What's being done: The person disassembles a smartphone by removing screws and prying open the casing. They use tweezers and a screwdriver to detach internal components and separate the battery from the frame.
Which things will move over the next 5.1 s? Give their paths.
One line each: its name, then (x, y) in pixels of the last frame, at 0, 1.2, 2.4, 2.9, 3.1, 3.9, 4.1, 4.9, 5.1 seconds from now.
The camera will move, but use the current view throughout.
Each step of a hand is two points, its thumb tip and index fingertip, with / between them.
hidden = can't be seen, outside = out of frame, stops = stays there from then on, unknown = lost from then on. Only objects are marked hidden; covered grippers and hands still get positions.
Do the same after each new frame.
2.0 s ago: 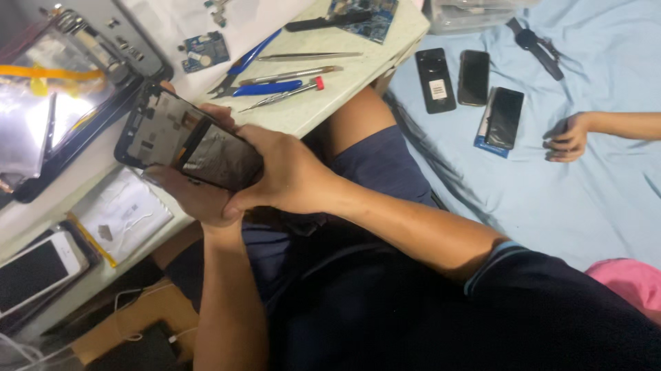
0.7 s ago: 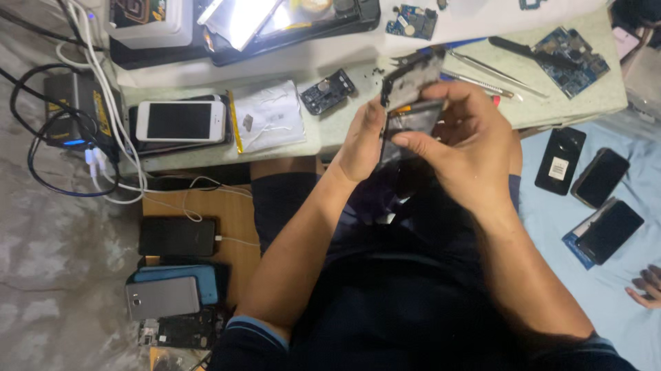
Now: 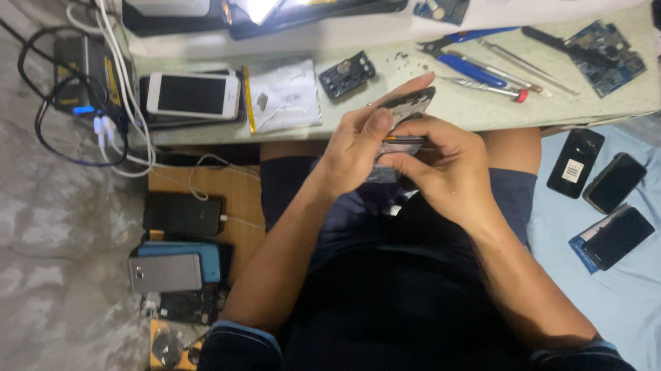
opened smartphone frame: (397, 132) (347, 195) (334, 182) (342, 188) (337, 184) (409, 93) (413, 88) (397, 68) (397, 74)
silver phone battery with black edge: (395, 157) (347, 215) (343, 196) (354, 201) (353, 199) (419, 124) (421, 121) (406, 96) (403, 101)
left hand: (385, 112)/(422, 89) (326, 164)/(360, 155) (295, 175)/(342, 150) (317, 215)/(361, 154) (311, 210)/(364, 155) (390, 115)/(437, 83) (395, 108)/(439, 74) (355, 54)/(434, 54) (342, 49)/(442, 55)
right hand: (388, 159)/(392, 138) (349, 201)/(348, 193) (351, 208)/(362, 198) (352, 221)/(356, 201) (353, 223)/(351, 197) (396, 143)/(401, 116) (400, 136)/(406, 111) (424, 131)/(443, 108) (435, 109)/(457, 108)

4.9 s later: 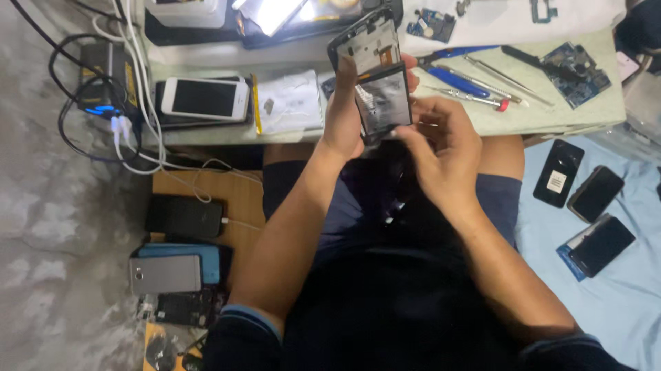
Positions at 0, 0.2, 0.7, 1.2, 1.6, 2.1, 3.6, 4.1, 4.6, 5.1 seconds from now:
opened smartphone frame: (374, 77) (374, 83) (382, 88) (386, 68) (397, 76) (402, 86) (384, 156) (303, 192) (317, 228) (318, 234)
silver phone battery with black edge: (383, 101) (381, 106) (388, 108) (394, 95) (403, 106) (406, 120) hidden hidden (316, 255) (316, 258)
left hand: (337, 63)/(405, 67) (327, 60)/(412, 68) (332, 56)/(418, 78) (341, 56)/(419, 60) (351, 71)/(423, 66) (362, 96)/(425, 77) (409, 162)/(415, 117) (317, 182)/(323, 165) (304, 188)/(333, 188) (301, 191)/(336, 192)
right hand: (401, 132)/(416, 112) (410, 113)/(428, 112) (410, 109)/(433, 111) (381, 139)/(415, 97) (382, 138)/(418, 110) (386, 143)/(398, 118) (371, 207)/(374, 197) (316, 233)/(311, 211) (308, 252)/(322, 236) (306, 248)/(315, 242)

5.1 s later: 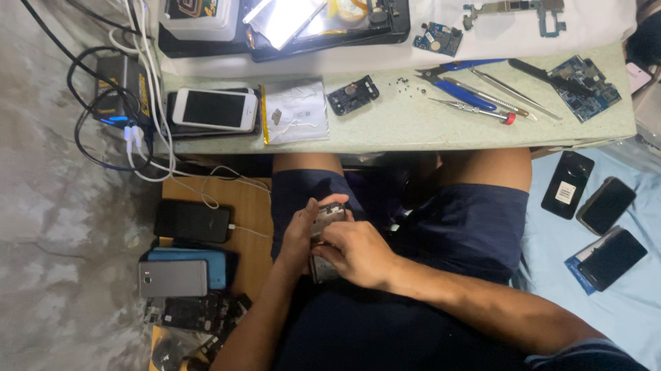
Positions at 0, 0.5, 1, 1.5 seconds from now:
silver phone battery with black edge: (324, 265) (321, 266) (321, 270) (351, 201)
left hand: (310, 197)/(345, 198) (306, 200)/(342, 201) (303, 201)/(341, 200) (303, 200)/(330, 187)
right hand: (315, 254)/(324, 248) (315, 256)/(325, 253) (313, 266)/(327, 263) (372, 191)/(374, 191)

